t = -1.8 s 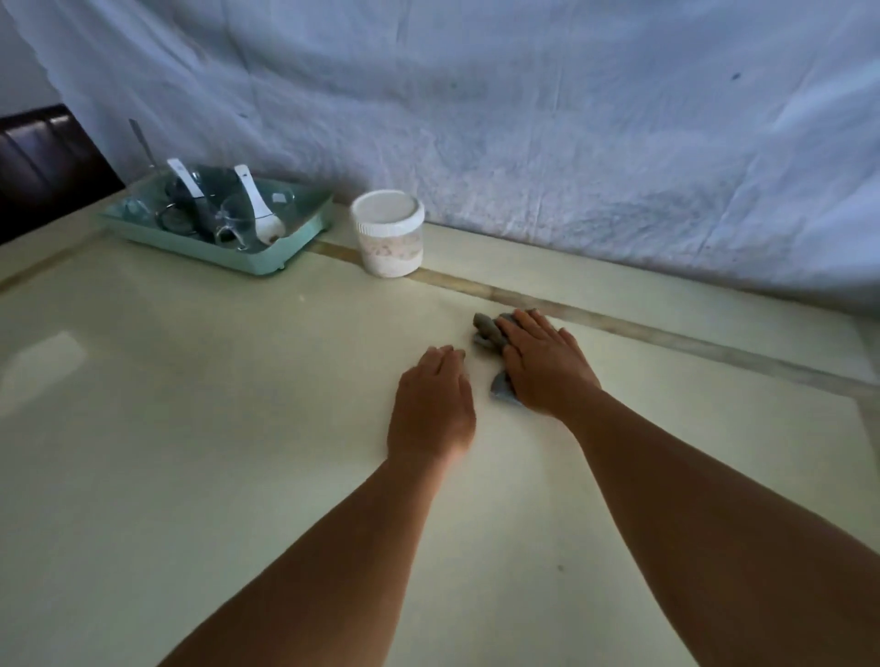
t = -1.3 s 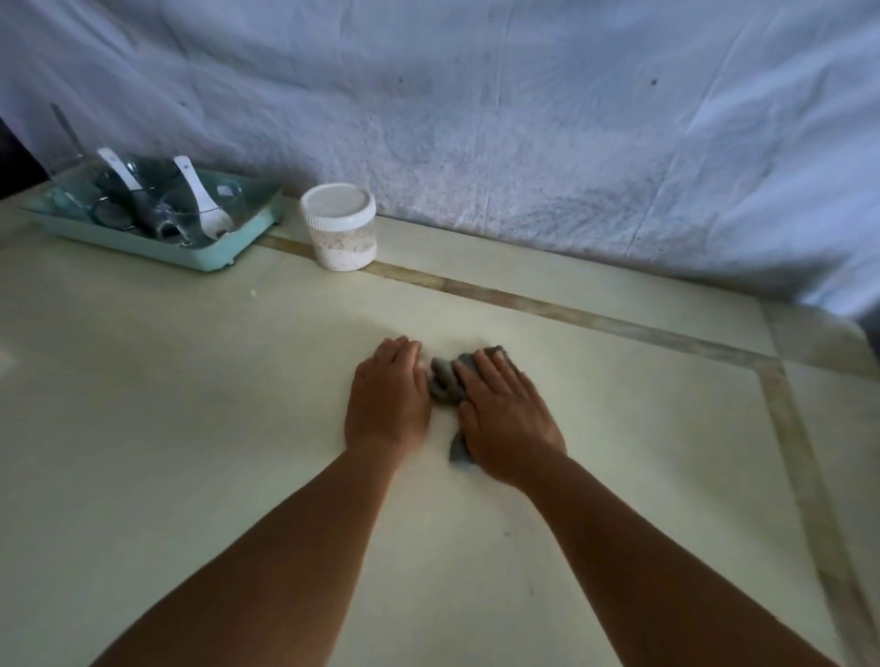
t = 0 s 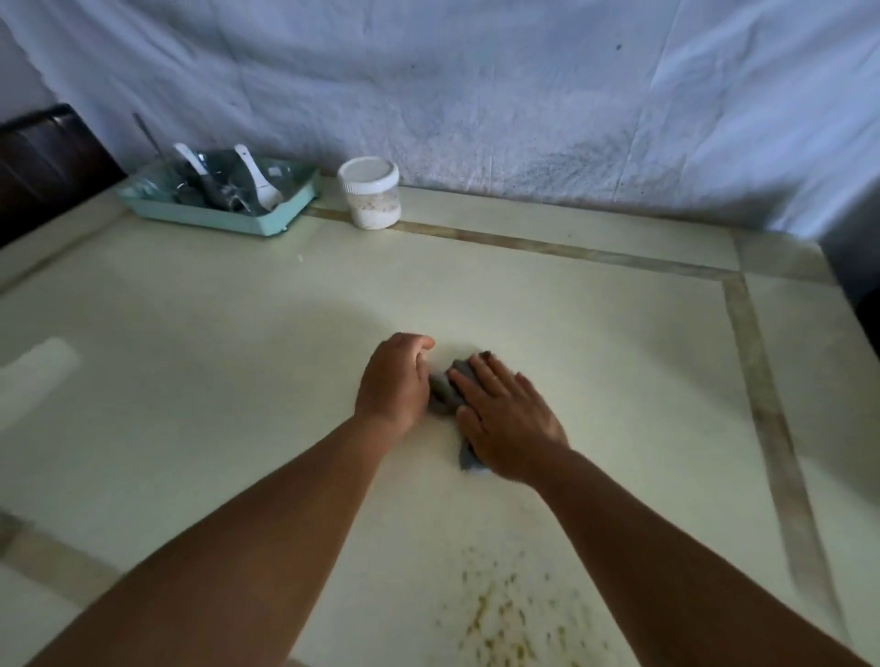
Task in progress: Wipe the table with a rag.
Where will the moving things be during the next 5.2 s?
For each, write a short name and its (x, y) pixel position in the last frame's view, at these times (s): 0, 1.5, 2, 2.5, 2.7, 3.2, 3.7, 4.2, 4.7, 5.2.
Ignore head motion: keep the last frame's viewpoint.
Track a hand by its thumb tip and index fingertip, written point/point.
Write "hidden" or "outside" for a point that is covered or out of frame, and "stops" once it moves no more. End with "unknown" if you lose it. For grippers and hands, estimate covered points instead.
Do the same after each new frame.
gray-blue rag: (465, 406) (296, 389) outside outside outside (427, 511) outside (543, 483) outside (646, 659)
left hand: (415, 357)/(427, 345) (265, 404)/(263, 380) (165, 620)/(205, 587) outside outside outside/(306, 638) outside/(326, 653) (416, 596)/(418, 547) (450, 616)/(433, 569) (533, 649)/(515, 594)
right hand: (457, 399)/(451, 357) (284, 414)/(278, 357) outside/(161, 627) outside outside (429, 513)/(422, 457) outside (548, 488)/(537, 434) outside outside/(632, 583)

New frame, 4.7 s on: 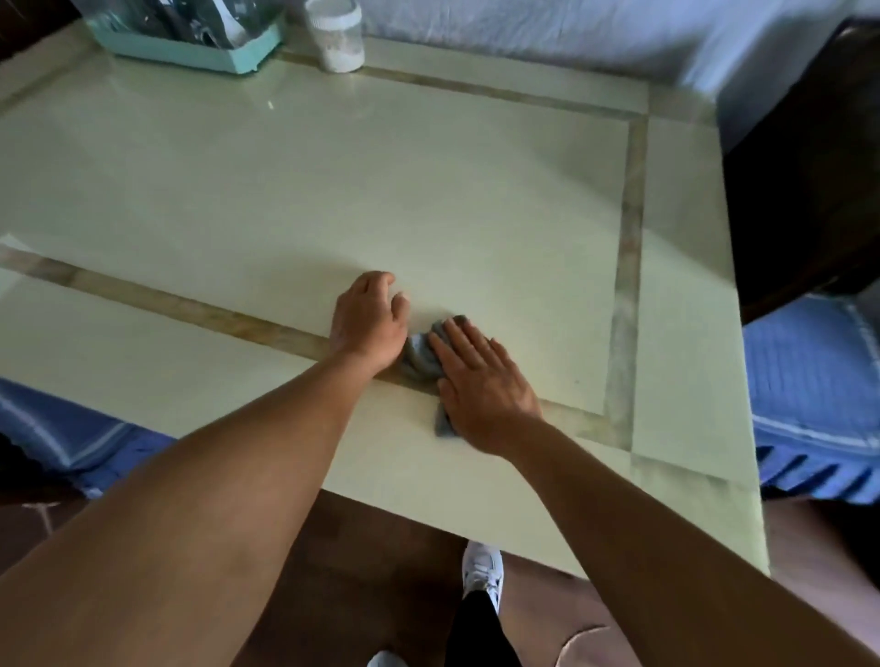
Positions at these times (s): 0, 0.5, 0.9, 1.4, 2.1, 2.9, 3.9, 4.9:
gray-blue rag: (439, 370) (517, 320) (487, 291) (499, 191) (558, 155) (570, 167) (576, 209) (521, 281)
left hand: (397, 293)/(388, 279) (446, 299)/(440, 288) (429, 252)/(427, 248) (452, 200)/(452, 191) (536, 132)/(525, 130) (534, 144)/(525, 135) (549, 141)/(544, 148) (526, 219)/(528, 224)
right hand: (440, 370)/(432, 322) (521, 321)/(515, 283) (485, 293)/(505, 248) (502, 181)/(499, 158) (561, 147)/(553, 125) (576, 158)/(570, 135) (580, 203)/(571, 174) (511, 275)/(516, 230)

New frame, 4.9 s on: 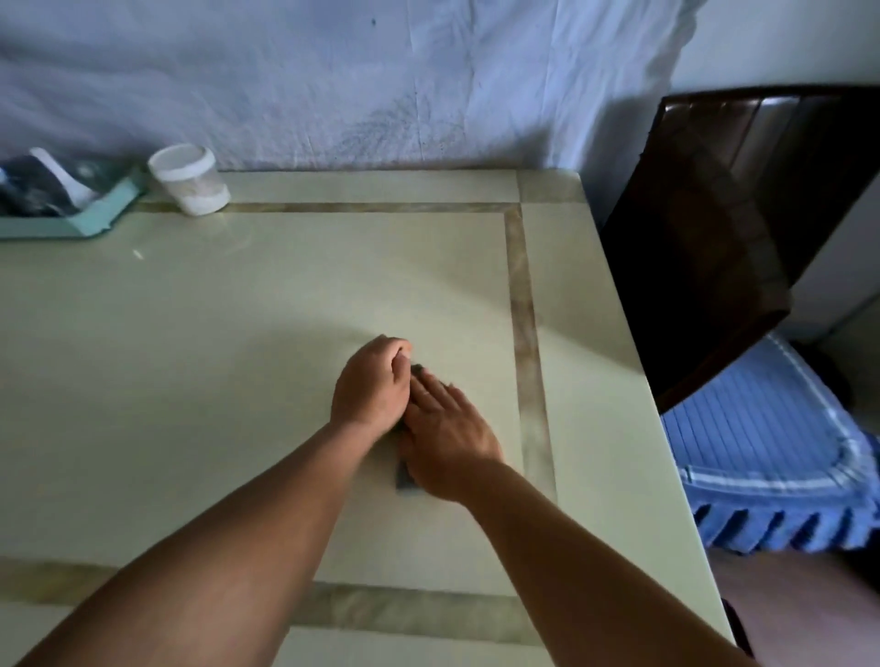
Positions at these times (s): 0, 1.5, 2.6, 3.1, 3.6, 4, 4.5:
gray-blue rag: (408, 426) (304, 583) (502, 580) outside outside (811, 595) (765, 479)
left hand: (400, 351)/(408, 351) (274, 565)/(293, 513) (374, 608)/(390, 553) outside/(474, 627) outside/(726, 598) (810, 566)/(743, 555) (749, 446)/(744, 453)
right hand: (394, 424)/(392, 367) (288, 625)/(291, 515) (490, 624)/(531, 515) outside/(463, 650) outside/(706, 606) (817, 590)/(827, 517) (830, 482)/(820, 439)

